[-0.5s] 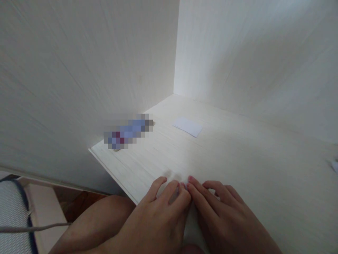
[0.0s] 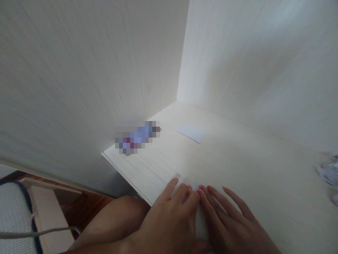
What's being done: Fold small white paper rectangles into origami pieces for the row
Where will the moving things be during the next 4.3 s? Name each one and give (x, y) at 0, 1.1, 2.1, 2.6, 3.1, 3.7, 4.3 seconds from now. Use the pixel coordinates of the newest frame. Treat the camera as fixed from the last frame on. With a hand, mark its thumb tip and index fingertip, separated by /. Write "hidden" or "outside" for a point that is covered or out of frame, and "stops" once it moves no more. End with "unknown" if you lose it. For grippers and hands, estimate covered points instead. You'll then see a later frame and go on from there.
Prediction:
small folded white origami paper: (194, 188) (200, 209) (219, 191) (195, 154) (200, 153) (199, 155) (201, 155)
left hand: (214, 242)/(205, 193) (200, 219)/(201, 195) (217, 183)/(214, 181) (194, 157)/(195, 142) (199, 155)/(202, 145) (199, 157)/(201, 151) (203, 161)/(203, 156)
right hand: (208, 223)/(196, 198) (201, 231)/(204, 200) (217, 205)/(230, 187) (198, 157)/(197, 150) (202, 156)/(204, 144) (199, 157)/(203, 150) (199, 159)/(202, 156)

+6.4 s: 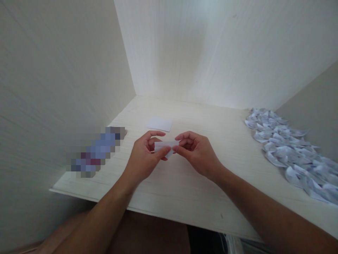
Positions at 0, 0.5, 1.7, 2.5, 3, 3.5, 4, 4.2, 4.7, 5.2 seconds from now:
small folded white origami paper: (167, 147) (171, 144) (170, 145) (172, 156) (172, 152) (171, 155) (171, 154) (171, 157) (171, 155) (170, 150)
left hand: (173, 147)/(165, 135) (170, 144)/(159, 140) (168, 146)/(169, 143) (170, 146)/(172, 142) (167, 148)/(167, 150) (165, 154)/(164, 153) (165, 156)/(164, 151) (165, 154)/(164, 151) (169, 155)/(168, 158) (167, 147)/(165, 154)
right hand: (170, 147)/(175, 141) (175, 141)/(183, 134) (173, 146)/(170, 148) (168, 148)/(170, 151) (170, 148)/(175, 155) (169, 152)/(173, 157) (169, 152)/(172, 158) (168, 153)/(172, 159) (169, 153)/(173, 159) (169, 147)/(170, 149)

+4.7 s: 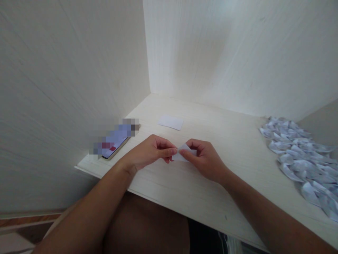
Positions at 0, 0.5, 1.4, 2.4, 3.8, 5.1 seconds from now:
small folded white origami paper: (182, 152) (181, 147) (183, 139) (184, 141) (185, 142) (183, 139)
left hand: (180, 151)/(178, 155) (178, 144)/(175, 150) (179, 136)/(177, 140) (179, 140)/(177, 142) (178, 147)/(182, 146) (177, 139)/(177, 142)
right hand: (180, 149)/(183, 156) (180, 144)/(180, 147) (190, 138)/(191, 138) (186, 140)/(190, 136) (193, 139)/(193, 137) (187, 142)/(189, 143)

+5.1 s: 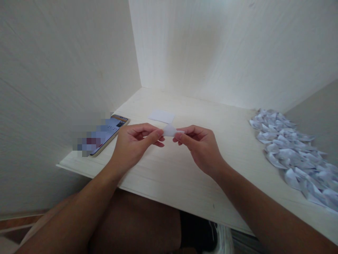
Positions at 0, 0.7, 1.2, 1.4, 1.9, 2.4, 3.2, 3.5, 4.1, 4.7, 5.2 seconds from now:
small folded white origami paper: (170, 131) (172, 130) (174, 131) (175, 132) (175, 132) (171, 130) (177, 123) (180, 121) (180, 120) (181, 123) (180, 125)
left hand: (164, 131)/(164, 134) (168, 131)/(162, 130) (174, 131)/(166, 130) (174, 132)/(167, 130) (175, 135)/(170, 131) (173, 133)/(165, 127) (171, 122)/(166, 124) (175, 122)/(168, 118) (177, 122)/(169, 119) (178, 124)/(174, 123) (177, 123)/(175, 127)
right hand: (173, 134)/(176, 134) (173, 132)/(180, 130) (173, 134)/(178, 132) (172, 136)/(177, 133) (171, 137)/(176, 133) (170, 134)/(176, 131) (181, 128)/(188, 129) (183, 126)/(189, 123) (186, 123)/(189, 119) (185, 125)/(184, 129) (183, 126)/(183, 133)

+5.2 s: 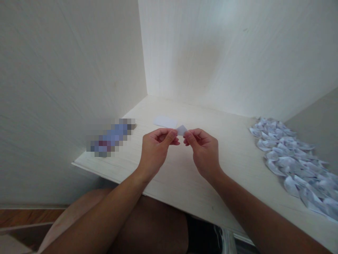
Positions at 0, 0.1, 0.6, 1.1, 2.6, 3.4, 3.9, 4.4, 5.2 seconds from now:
small folded white origami paper: (181, 131) (181, 131) (181, 131) (181, 133) (185, 132) (195, 132) (194, 129) (190, 130) (180, 133)
left hand: (179, 128)/(177, 132) (178, 128)/(177, 133) (178, 129)/(176, 136) (178, 130)/(177, 136) (184, 135)/(181, 130) (190, 137)/(196, 134) (191, 137)/(196, 130) (190, 134)/(187, 130) (186, 136)/(183, 130)
right hand: (184, 131)/(184, 137) (184, 132)/(184, 138) (184, 133)/(185, 139) (184, 133)/(185, 139) (185, 134)/(186, 127) (194, 131)/(193, 125) (196, 129)/(191, 123) (189, 128)/(189, 128) (184, 131)/(180, 131)

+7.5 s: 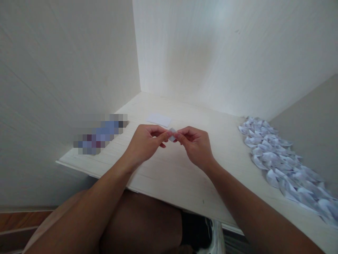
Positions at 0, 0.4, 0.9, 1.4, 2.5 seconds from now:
small folded white origami paper: (173, 135) (172, 130) (175, 132) (170, 129) (173, 128)
left hand: (176, 132)/(174, 137) (180, 134)/(175, 132) (177, 139)/(178, 126) (173, 136)/(172, 126) (171, 135)/(171, 128)
right hand: (171, 132)/(174, 137) (173, 129)/(175, 135) (177, 128)/(178, 134) (173, 134)/(174, 129) (175, 133)/(174, 131)

